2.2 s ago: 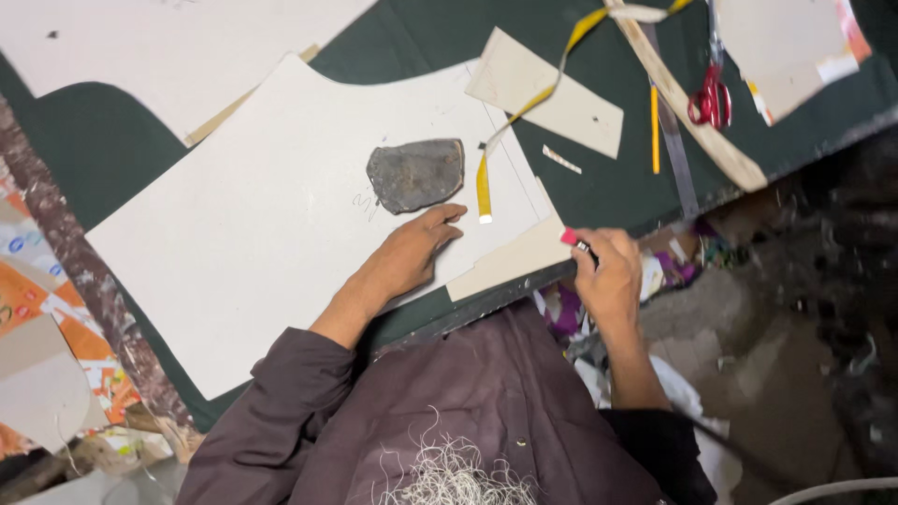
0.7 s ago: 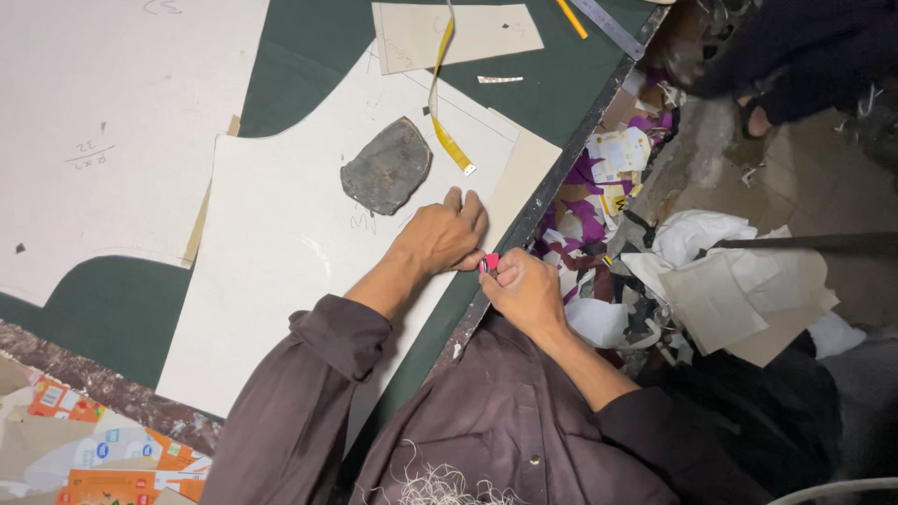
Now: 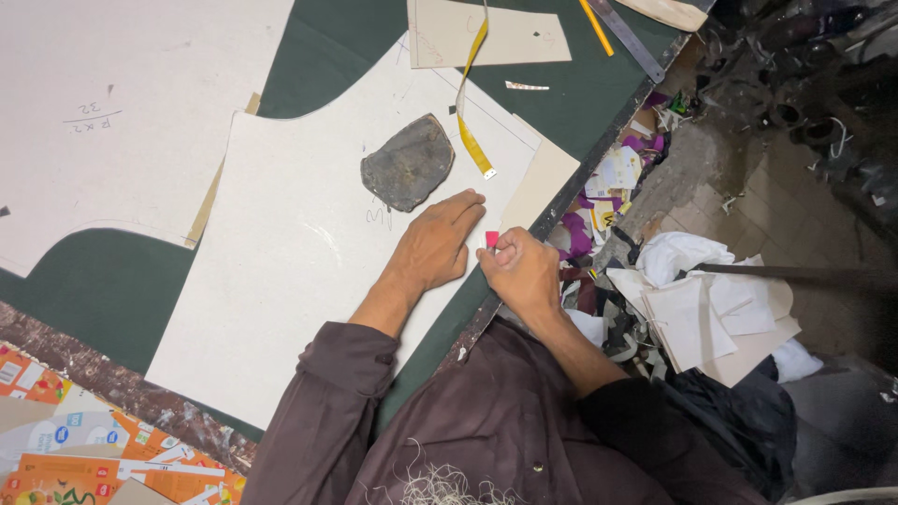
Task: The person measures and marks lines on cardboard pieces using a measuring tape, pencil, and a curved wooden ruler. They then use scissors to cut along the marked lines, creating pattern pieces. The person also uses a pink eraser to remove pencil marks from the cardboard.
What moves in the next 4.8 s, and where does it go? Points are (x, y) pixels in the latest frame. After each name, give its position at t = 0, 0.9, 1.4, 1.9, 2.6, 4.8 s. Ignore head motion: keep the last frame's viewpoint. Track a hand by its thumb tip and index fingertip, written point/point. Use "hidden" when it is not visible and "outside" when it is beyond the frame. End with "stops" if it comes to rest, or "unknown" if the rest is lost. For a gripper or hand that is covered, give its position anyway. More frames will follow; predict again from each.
small pink stapler: (492, 243) (489, 248) (485, 271) (481, 294) outside outside
long curved wooden ruler: (666, 11) (666, 11) (666, 11) (666, 11) (666, 11) (574, 92)
right hand: (482, 253)/(499, 248) (534, 208)/(532, 204) (481, 195)/(494, 177) (492, 302)/(488, 285) outside (760, 58)/(740, 42)

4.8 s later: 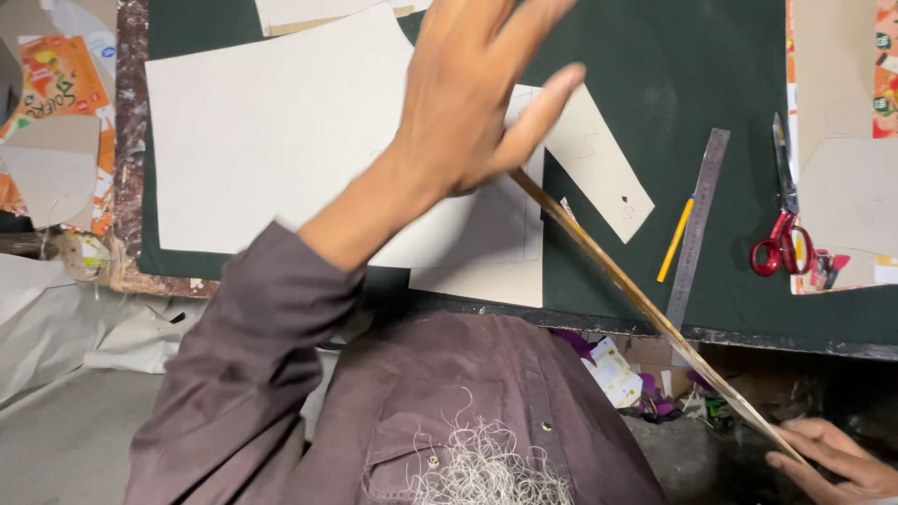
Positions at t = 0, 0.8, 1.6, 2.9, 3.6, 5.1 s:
long curved wooden ruler: (617, 274) (342, 250) (357, 254) (331, 262) (350, 263) (340, 260)
right hand: (763, 425)/(766, 398) (552, 262)/(552, 240) stops

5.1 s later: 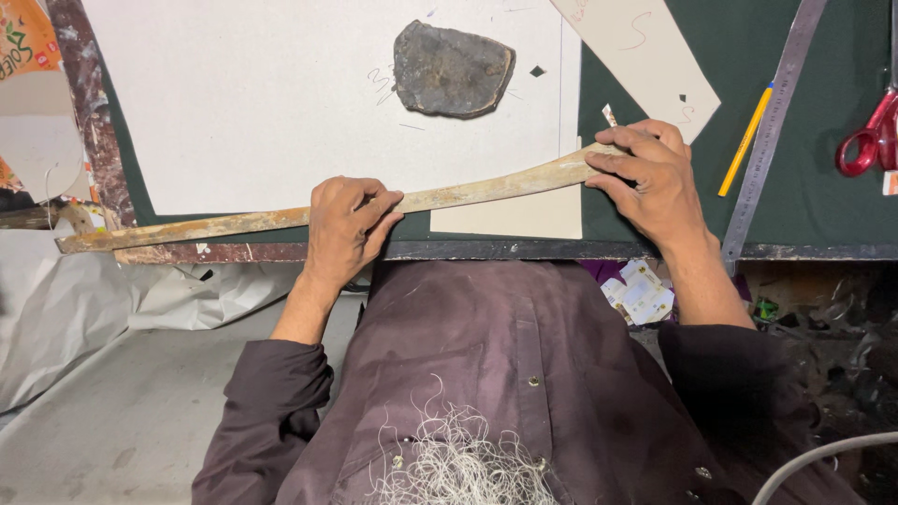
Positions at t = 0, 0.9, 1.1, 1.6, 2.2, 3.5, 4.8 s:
large white cardboard trouser pattern: (323, 91) (323, 91) (323, 91) (323, 91) (323, 91) (323, 91) (345, 82)
flat dark grey stone: (452, 70) (452, 70) (452, 70) (452, 70) (452, 70) (452, 70) (431, 68)
long curved wooden ruler: (351, 210) (388, 190) (396, 198) (423, 194) (387, 198) (365, 221) outside
yellow pen: (745, 140) (745, 140) (745, 140) (745, 140) (510, 242) (598, 137) outside
left hand: (399, 215)/(397, 196) (411, 207)/(407, 195) (433, 188)/(472, 179) (449, 181)/(513, 183) (489, 188)/(512, 181) (438, 173)/(490, 142) (344, 64)/outside
right hand: (585, 185)/(590, 156) (586, 183)/(590, 158) (585, 183)/(588, 160) (738, 174)/(716, 148) (505, 245)/(503, 237) (580, 182)/(573, 159) (434, 131)/(452, 19)

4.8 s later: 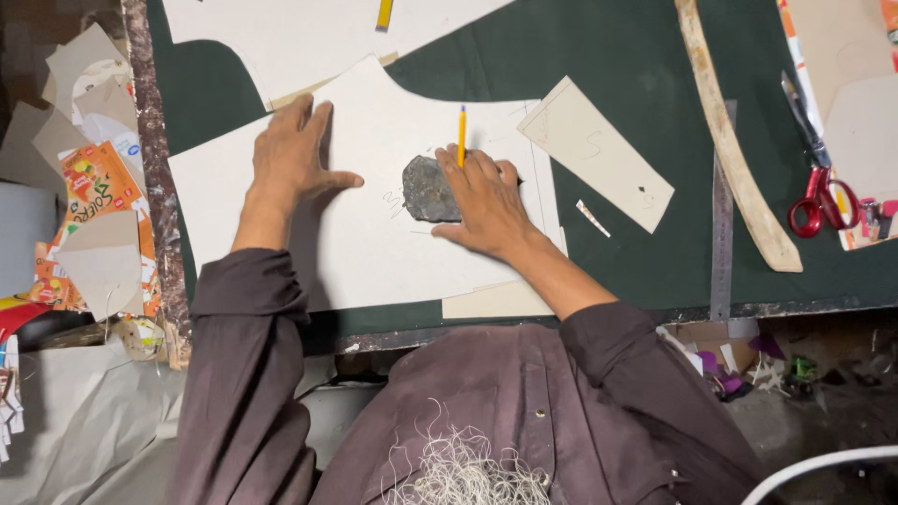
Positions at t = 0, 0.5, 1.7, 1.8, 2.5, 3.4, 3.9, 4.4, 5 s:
large white cardboard trouser pattern: (365, 203) (363, 200) (348, 184) (348, 175) (427, 126) (438, 136) (442, 138) (458, 145) (462, 147)
flat dark grey stone: (432, 189) (594, 132) (639, 142) stops
yellow pen: (462, 137) (662, 96) (715, 90) stops
red-handled scissors: (819, 168) (819, 168) (719, 179) (645, 193) (628, 162) (643, 152) (648, 150) (681, 121) (685, 121)
beige cardboard strip: (498, 302) (519, 298) outside outside outside outside outside outside outside
left hand: (364, 190)/(328, 98) (336, 165)/(295, 94) (259, 208)/(236, 175) (262, 202)/(239, 168) (312, 196)/(298, 169) (317, 198)/(304, 171) (321, 199)/(311, 171) (338, 199)/(329, 174) (342, 197)/(333, 168)
right hand: (439, 234)/(446, 153) (565, 170)/(626, 100) (685, 209)/(669, 225) (635, 216)/(621, 233) (608, 182)/(581, 160) (636, 198)/(619, 193) (634, 203)/(615, 194) (650, 131)/(621, 137) (656, 159)/(630, 153)

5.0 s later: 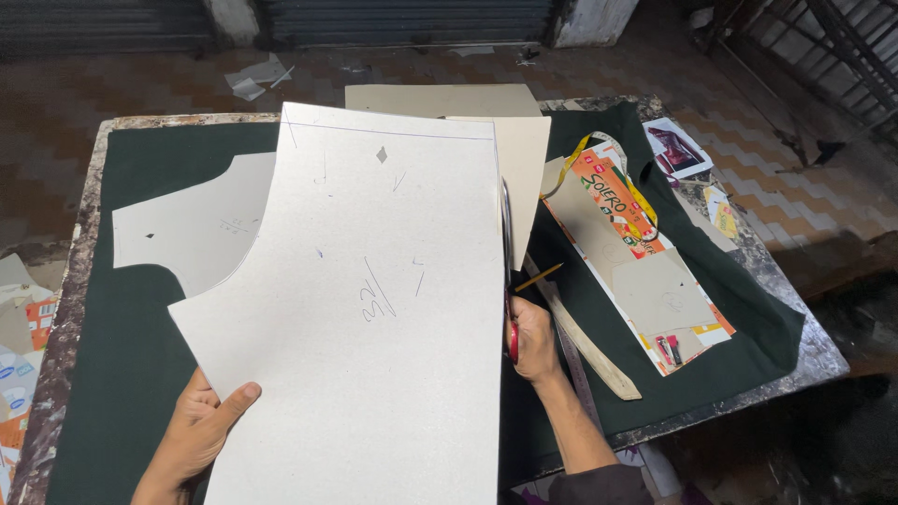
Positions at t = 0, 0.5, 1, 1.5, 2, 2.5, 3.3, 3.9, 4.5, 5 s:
large white cardboard trouser pattern: (368, 330) (376, 328) (379, 332) (385, 336) (272, 345) (205, 412) (206, 399) stops
red-handled scissors: (509, 295) (521, 275) (521, 277) (526, 255) (531, 279) (487, 410) (456, 404) (450, 399) (451, 401) (460, 385)
beige cardboard strip: (525, 180) (538, 186) (539, 187) (546, 186) (455, 242) stops
left hand: (255, 384)/(248, 359) (265, 381)/(256, 357) (267, 381)/(260, 358) (273, 387)/(267, 361) (180, 355)/(172, 315) (130, 358)/(121, 313) (402, 385)/(372, 338) stops
right hand: (500, 320)/(490, 320) (517, 299)/(499, 297) (505, 290)/(498, 294) (513, 273)/(504, 272) (512, 303)/(518, 321) (494, 439)/(510, 457) (463, 430)/(481, 452) (459, 419)/(476, 443) (450, 422)/(474, 445) (464, 410)/(472, 435)

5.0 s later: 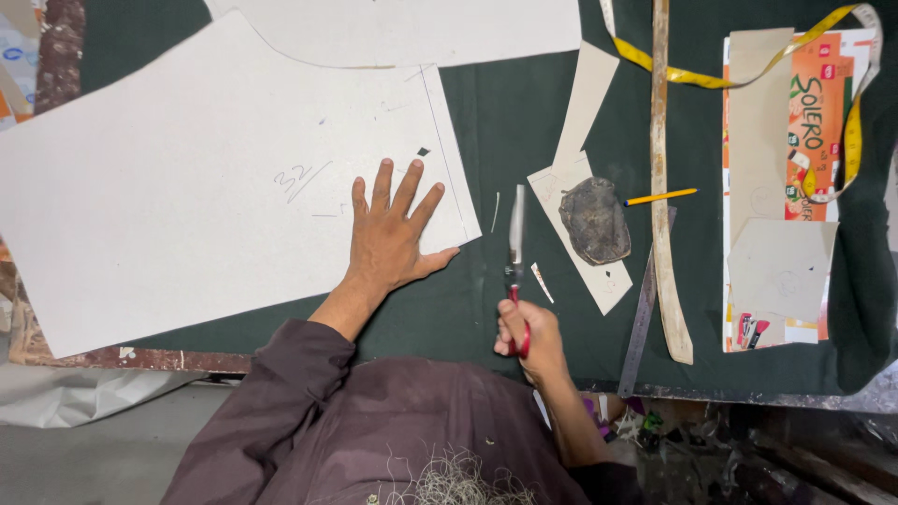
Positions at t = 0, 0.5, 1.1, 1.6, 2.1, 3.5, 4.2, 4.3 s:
small pink stapler: (751, 331) (751, 331) (751, 331) (751, 331) (751, 331) (752, 334) (589, 295) (526, 291)
large white cardboard trouser pattern: (239, 194) (239, 194) (239, 194) (236, 194) (267, 186) (298, 116) (208, 149) (231, 146)
red-handled scissors: (514, 278) (746, 314) (774, 270) (777, 268) (761, 288) stops
left hand: (452, 253)/(438, 187) (437, 227)/(457, 210) (408, 337)/(414, 323) (396, 205)/(409, 135) (320, 170)/(318, 58) (335, 225)/(332, 208) (307, 155)/(302, 136) (344, 187)/(337, 168)
right hand: (508, 303)/(505, 328) (707, 315)/(702, 325) (742, 282)/(760, 268) (752, 285)/(735, 250) (765, 284)/(742, 260) (749, 315)/(767, 313) (600, 299)/(597, 273) (544, 292)/(523, 267)

